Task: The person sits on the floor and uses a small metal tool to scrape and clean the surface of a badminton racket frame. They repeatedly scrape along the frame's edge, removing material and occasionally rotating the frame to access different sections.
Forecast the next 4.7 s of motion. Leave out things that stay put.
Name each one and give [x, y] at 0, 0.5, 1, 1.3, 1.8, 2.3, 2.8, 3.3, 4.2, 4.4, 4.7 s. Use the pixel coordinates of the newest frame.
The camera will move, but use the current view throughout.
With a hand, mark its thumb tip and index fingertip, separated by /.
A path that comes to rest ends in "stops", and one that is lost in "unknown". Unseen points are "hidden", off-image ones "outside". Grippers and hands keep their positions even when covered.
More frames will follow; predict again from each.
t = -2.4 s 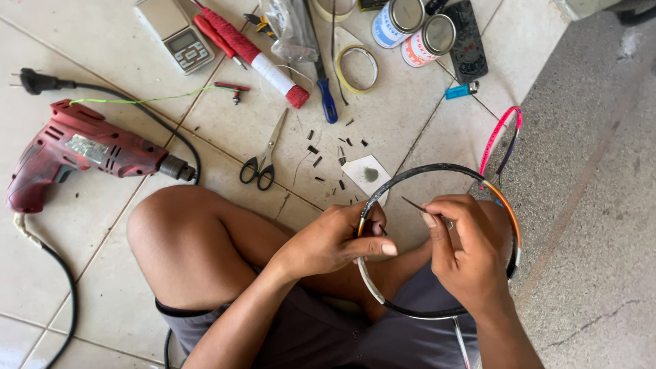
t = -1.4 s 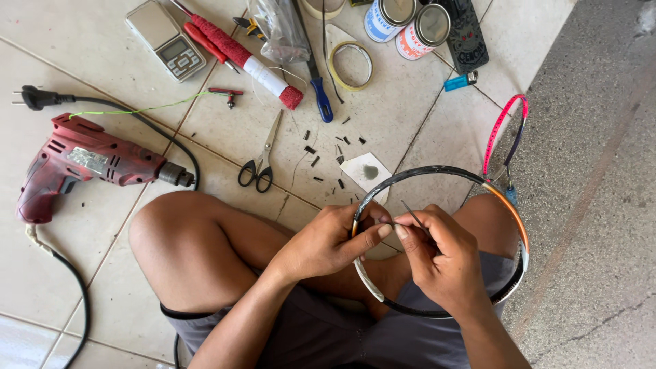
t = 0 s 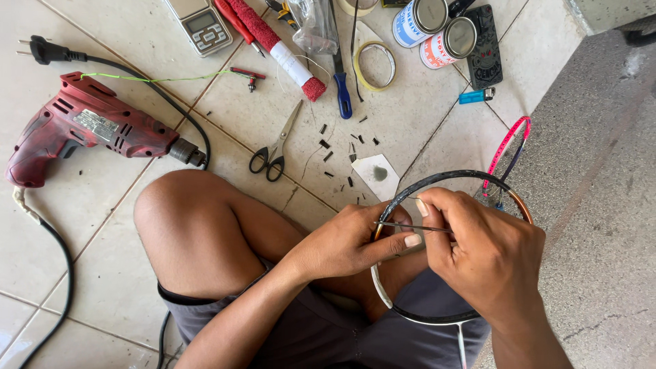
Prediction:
small thin metal tool: [418, 228] [431, 226] [436, 234] [433, 238] [451, 237] [446, 236] [454, 228] [440, 211] stops
left hand: [415, 243]/[409, 235] [415, 242]/[407, 235] [409, 221]/[416, 226] [413, 223]/[411, 235] [415, 225]/[410, 236] [414, 228]/[411, 237] [403, 231]/[416, 231] stops
right hand: [433, 201]/[426, 199] [432, 206]/[431, 205] [437, 227]/[432, 223] [449, 230]/[430, 225] [435, 231]/[429, 220] [423, 229]/[423, 228] [442, 210]/[435, 215] [427, 181]/[419, 189] [430, 179]/[415, 179] [431, 181]/[419, 175] [435, 185]/[436, 162]

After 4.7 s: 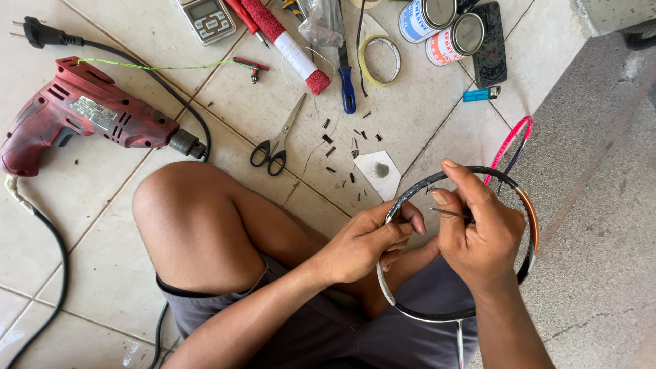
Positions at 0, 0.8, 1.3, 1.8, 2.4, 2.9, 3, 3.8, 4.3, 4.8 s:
black, orange and white badminton racket frame: [458, 244] [458, 244] [457, 244] [457, 245] [451, 243] [450, 242] [451, 243] [458, 242] [465, 241] [478, 253]
small thin metal tool: [450, 212] [441, 214] [444, 214] [444, 214] [438, 213] [438, 214] [439, 215] [436, 217] [441, 218] [494, 231]
left hand: [409, 230]/[421, 235] [410, 230]/[421, 234] [409, 230]/[421, 234] [409, 229]/[420, 234] [406, 214]/[409, 219] [402, 215]/[396, 224] [401, 214]/[396, 222] [409, 207]/[389, 182] [412, 200]/[391, 190] [442, 226]/[398, 193]
right hand: [444, 183]/[446, 160] [437, 182]/[442, 158] [437, 183]/[440, 159] [438, 185]/[439, 162] [432, 185]/[432, 160] [434, 185]/[432, 159] [436, 186]/[434, 159] [436, 188]/[438, 160] [441, 186]/[443, 157] [477, 226]/[506, 203]

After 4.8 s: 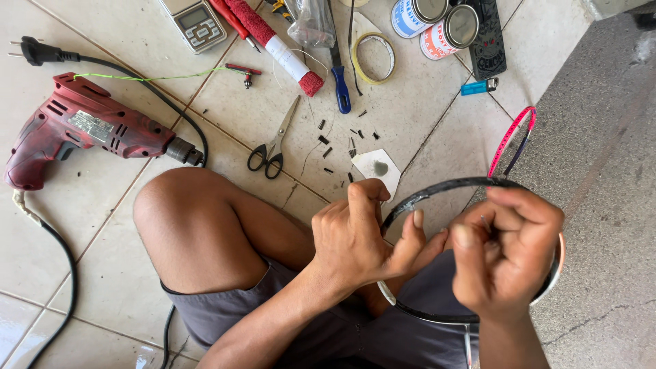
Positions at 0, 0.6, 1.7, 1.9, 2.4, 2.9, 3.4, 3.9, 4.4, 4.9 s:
black, orange and white badminton racket frame: [468, 250] [463, 249] [462, 247] [450, 232] [430, 211] [421, 213] [420, 211] [427, 214] [439, 209] [467, 221]
small thin metal tool: [485, 227] [436, 227] [443, 224] [596, 245] [400, 187] [392, 189] [390, 191] [457, 194] [558, 201] [596, 215]
left hand: [433, 223]/[387, 192] [375, 232]/[371, 197] [372, 230]/[372, 197] [355, 207]/[362, 184] [330, 166]/[352, 161] [325, 166]/[354, 162] [326, 166]/[353, 160] [322, 170]/[351, 161] [322, 150]/[323, 187] [366, 213]/[392, 147]
right hand: [468, 222]/[496, 198] [442, 233]/[445, 227] [460, 235]/[462, 230] [593, 255]/[599, 254] [409, 202]/[408, 194] [403, 204]/[399, 200] [403, 205]/[398, 200] [455, 186]/[437, 179] [517, 203]/[516, 200] [557, 219]/[549, 211]

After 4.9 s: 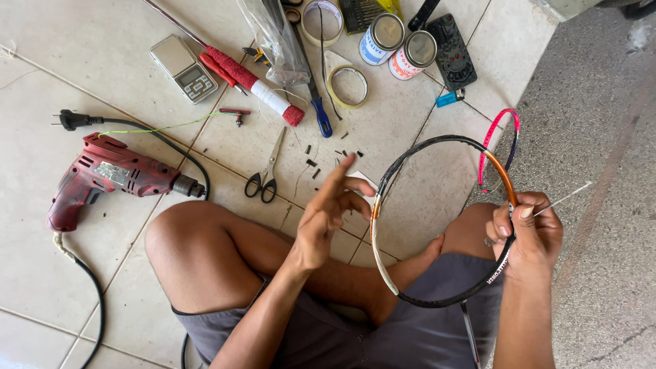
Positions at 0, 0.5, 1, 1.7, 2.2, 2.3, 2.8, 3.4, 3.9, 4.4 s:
black, orange and white badminton racket frame: [444, 220] [428, 221] [422, 223] [421, 224] [421, 224] [422, 225] [424, 228] [424, 229] [424, 230] [429, 237]
small thin metal tool: [559, 201] [539, 200] [449, 214] [388, 188] [391, 188] [387, 190] [389, 189] [391, 190] [393, 194] [392, 210]
left hand: [337, 219]/[353, 159] [389, 216]/[393, 199] [387, 215]/[389, 214] [387, 221]/[387, 219] [387, 221]/[388, 219] [387, 221]/[388, 217] [390, 224]/[390, 220] [389, 225]/[390, 220] [389, 226]/[391, 221] [392, 233]/[397, 224]
right hand: [523, 209]/[518, 203] [529, 202]/[509, 188] [455, 228]/[455, 217] [404, 198]/[403, 196] [408, 199]/[407, 198] [404, 201]/[403, 200] [404, 201]/[401, 198] [411, 206]/[405, 201] [419, 215]/[411, 204] [426, 240]/[408, 214]

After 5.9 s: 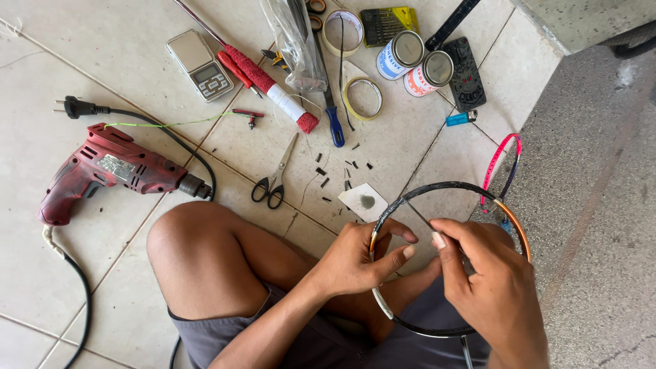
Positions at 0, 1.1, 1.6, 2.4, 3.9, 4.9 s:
small thin metal tool: [421, 216] [410, 213] [415, 209] [418, 224] [430, 212] [417, 229]
right hand: [440, 237]/[433, 224] [428, 221]/[418, 215] [430, 216]/[423, 211] [445, 249]/[435, 236] [446, 226]/[440, 219] [438, 261]/[425, 242]

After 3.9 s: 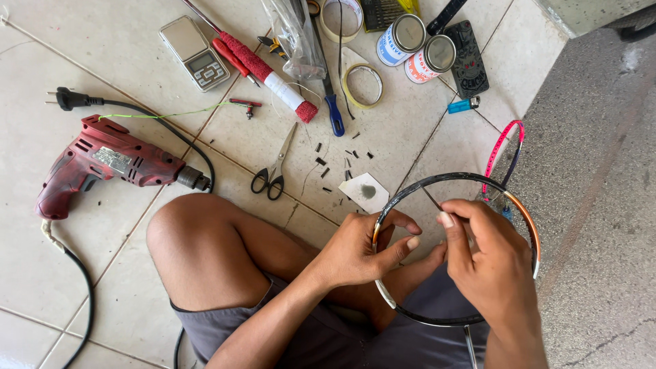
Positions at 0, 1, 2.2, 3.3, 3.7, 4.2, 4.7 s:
black, orange and white badminton racket frame: [456, 249] [456, 252] [457, 249] [387, 201] [383, 193] [376, 187] [377, 184]
small thin metal tool: [434, 201] [420, 218] [423, 210] [421, 164] [377, 170] [368, 158] [372, 155]
left hand: [416, 241]/[416, 235] [415, 244]/[418, 235] [417, 241]/[417, 235] [355, 208]/[335, 206] [345, 198]/[331, 195] [343, 194]/[328, 190] [344, 190]/[330, 188]
right hand: [449, 215]/[443, 208] [442, 251]/[428, 231] [437, 224]/[431, 216] [418, 170]/[418, 162] [389, 181]/[383, 175] [391, 164]/[380, 160] [393, 158]/[381, 154]

